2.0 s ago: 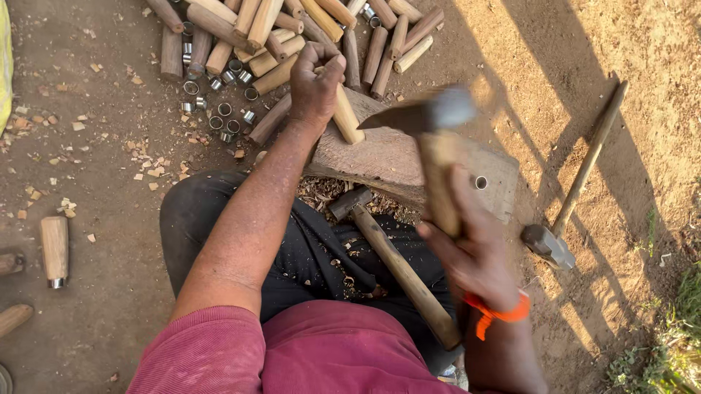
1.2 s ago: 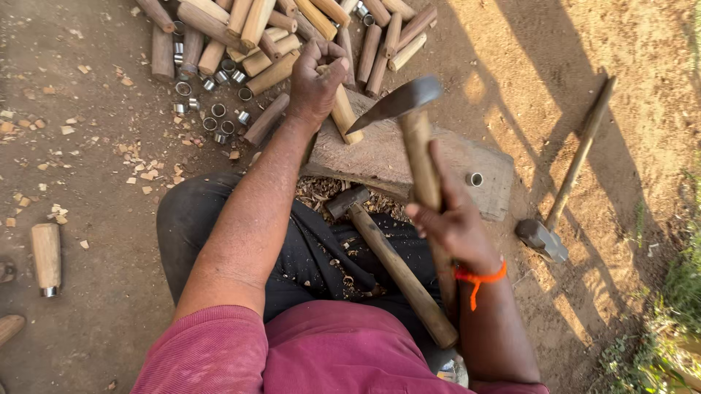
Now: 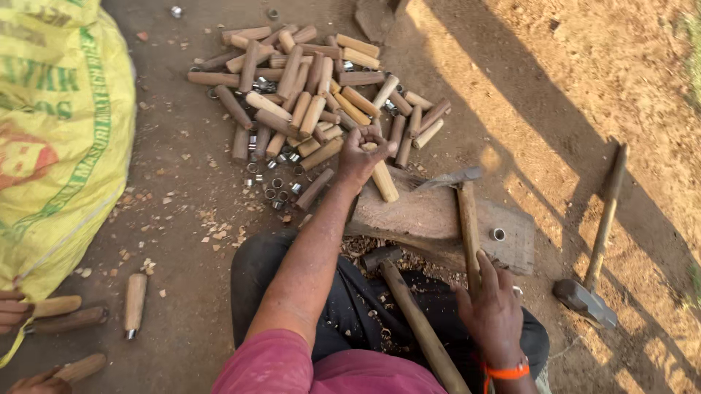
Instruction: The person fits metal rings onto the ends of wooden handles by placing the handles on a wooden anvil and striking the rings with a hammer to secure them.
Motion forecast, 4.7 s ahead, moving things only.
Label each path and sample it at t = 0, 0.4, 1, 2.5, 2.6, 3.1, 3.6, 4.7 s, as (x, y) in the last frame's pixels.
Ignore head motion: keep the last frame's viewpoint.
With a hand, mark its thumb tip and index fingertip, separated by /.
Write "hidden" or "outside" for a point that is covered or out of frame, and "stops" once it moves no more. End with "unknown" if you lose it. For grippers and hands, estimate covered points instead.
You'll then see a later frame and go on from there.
adze with wooden shaft: (468, 224) (474, 215) (443, 210) (507, 225) (462, 220) (434, 221) (490, 221) (451, 222)
left hand: (390, 147)/(375, 136) (386, 145)/(377, 136) (382, 155)/(375, 146) (380, 157)/(371, 157) (380, 158)/(371, 158) (380, 158)/(372, 157) (385, 149)/(375, 142) (390, 158)/(374, 158)
right hand: (453, 292)/(477, 259) (462, 291)/(495, 245) (444, 286)/(456, 231) (465, 282)/(512, 237) (439, 280)/(463, 230) (433, 276)/(438, 227) (469, 287)/(508, 227) (443, 286)/(462, 229)

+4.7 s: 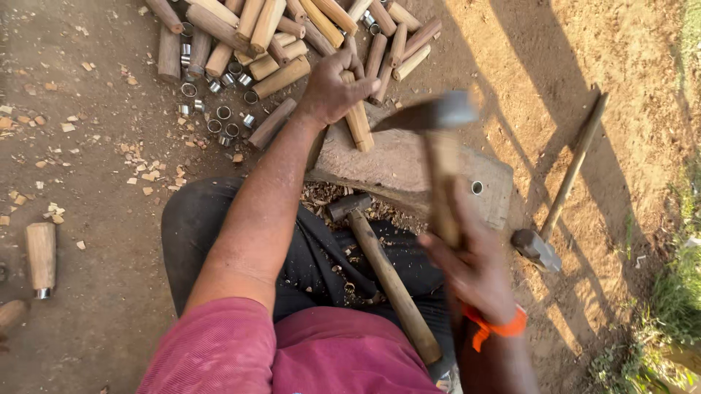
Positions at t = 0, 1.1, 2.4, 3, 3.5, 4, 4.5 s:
adze with wooden shaft: (442, 170) (417, 167) (474, 172) (545, 188) (422, 165) (430, 160) (411, 167)
left hand: (374, 80)/(354, 79) (372, 79)/(354, 77) (381, 65)/(357, 39) (365, 79)/(353, 78) (364, 75)/(351, 72) (361, 76)/(349, 72) (371, 70)/(348, 65)
right hand: (422, 241)/(454, 179) (409, 237)/(433, 175) (438, 243)/(481, 179) (488, 252)/(577, 198) (415, 237)/(441, 177) (413, 228)/(442, 169) (399, 224)/(424, 165)

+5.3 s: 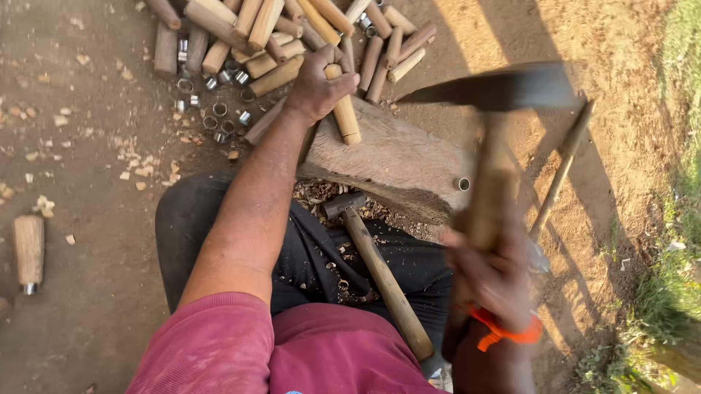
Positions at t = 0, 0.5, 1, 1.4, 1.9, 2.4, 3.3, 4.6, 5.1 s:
adze with wooden shaft: (492, 164) (404, 157) (409, 158) (453, 165) (527, 195) (444, 188) (458, 213) (443, 207) (408, 202)
short light wooden handle: (343, 106) (341, 104) (342, 107) (341, 106) (347, 106) (357, 117) (368, 127) (363, 127) (356, 136)
left hand: (356, 78)/(346, 74) (363, 72)/(343, 59) (357, 78)/(344, 74) (356, 79)/(344, 74) (359, 82)/(347, 75) (381, 113)/(369, 97) (389, 96)/(378, 103) (387, 103)/(378, 107) (388, 107)/(383, 105)
right hand: (445, 242)/(496, 180) (400, 229)/(424, 169) (410, 223)/(441, 171) (428, 234)/(464, 179) (461, 264)/(541, 210) (426, 244)/(464, 190) (423, 253)/(456, 193) (404, 242)/(433, 181) (404, 242)/(425, 184)

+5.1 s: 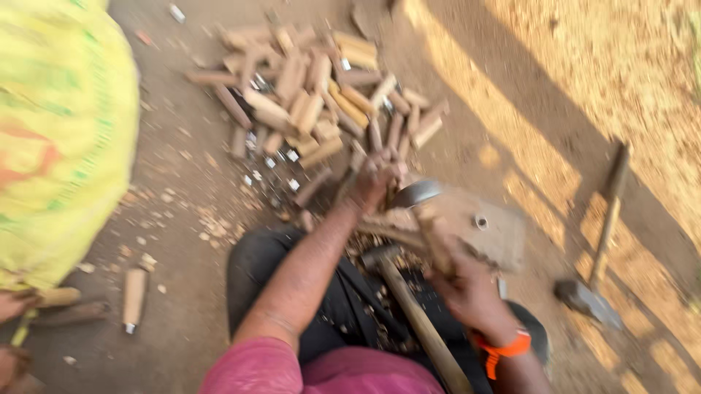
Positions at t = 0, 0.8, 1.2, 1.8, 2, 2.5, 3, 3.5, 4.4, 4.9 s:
adze with wooden shaft: (433, 235) (441, 237) (420, 236) (424, 230) (433, 240) (459, 254) (459, 254) (459, 254) (427, 242) (432, 246)
left hand: (403, 159)/(401, 158) (397, 161)/(395, 167) (397, 157)/(394, 164) (405, 169)/(398, 175) (408, 183)/(402, 185) (414, 181)/(407, 185) (414, 181)/(408, 185) (413, 180)/(406, 183) (416, 173)/(403, 175) (400, 169)/(383, 153)
right hand: (433, 272)/(442, 217) (443, 285)/(464, 234) (421, 276)/(431, 219) (419, 268)/(435, 219) (422, 257)/(443, 229) outside/(489, 391) (482, 387)/(476, 380) outside/(475, 388) (431, 293)/(450, 244) (437, 295)/(457, 246)

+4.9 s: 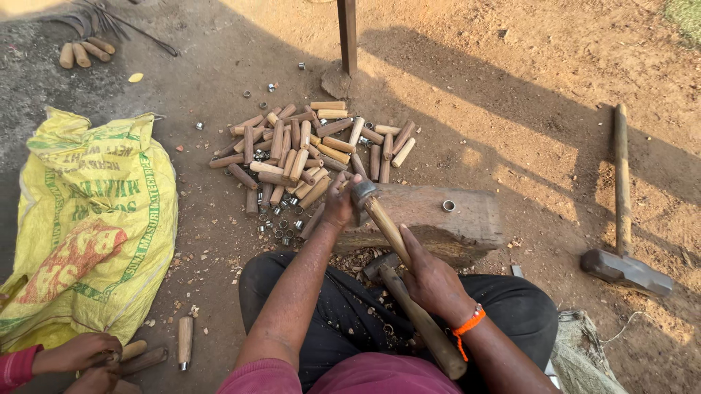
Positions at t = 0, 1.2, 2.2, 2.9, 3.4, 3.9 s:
adze with wooden shaft: (388, 230) (377, 216) (377, 213) (396, 217) (404, 222) (406, 220)
left hand: (356, 179)/(353, 175) (364, 174)/(363, 182) (362, 174)/(362, 182) (360, 180)/(363, 190) (345, 171)/(350, 180) (355, 172)/(360, 177)
right hand: (408, 275)/(406, 224) (379, 246)/(387, 201) (382, 240)/(394, 219) (405, 263)/(407, 207) (407, 261)/(414, 209) (405, 262)/(418, 211)

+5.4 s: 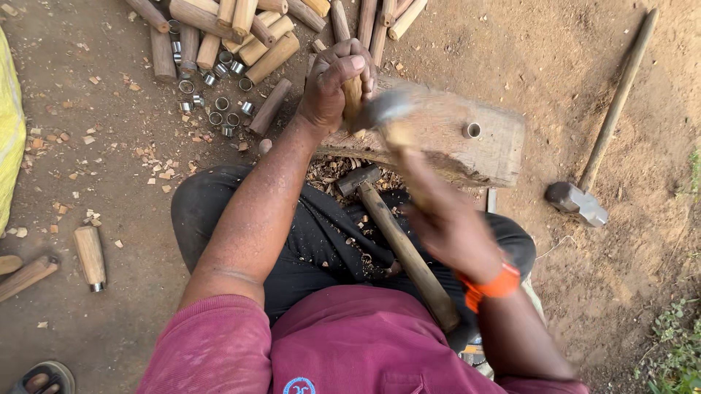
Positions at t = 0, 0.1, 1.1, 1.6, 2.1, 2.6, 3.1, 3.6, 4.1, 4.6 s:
adze with wooden shaft: (411, 162) (415, 158) (420, 145) (428, 152) (416, 157) (404, 160) (479, 160) (469, 163) (449, 150) (433, 146)
left hand: (363, 64)/(364, 76) (363, 60)/(364, 72) (373, 63)/(367, 67) (369, 63)/(368, 69) (367, 68)/(364, 77) (366, 69)/(359, 70) (361, 63)/(358, 72) (362, 62)/(358, 71) (346, 41)/(354, 64) (355, 46)/(351, 46)
right hand: (418, 215)/(424, 156) (417, 216)/(427, 156) (418, 204)/(433, 138) (422, 204)/(434, 138) (418, 209)/(424, 147) (420, 205)/(420, 139) (452, 215)/(489, 145) (445, 216)/(475, 149) (447, 211)/(466, 147) (430, 208)/(442, 142)

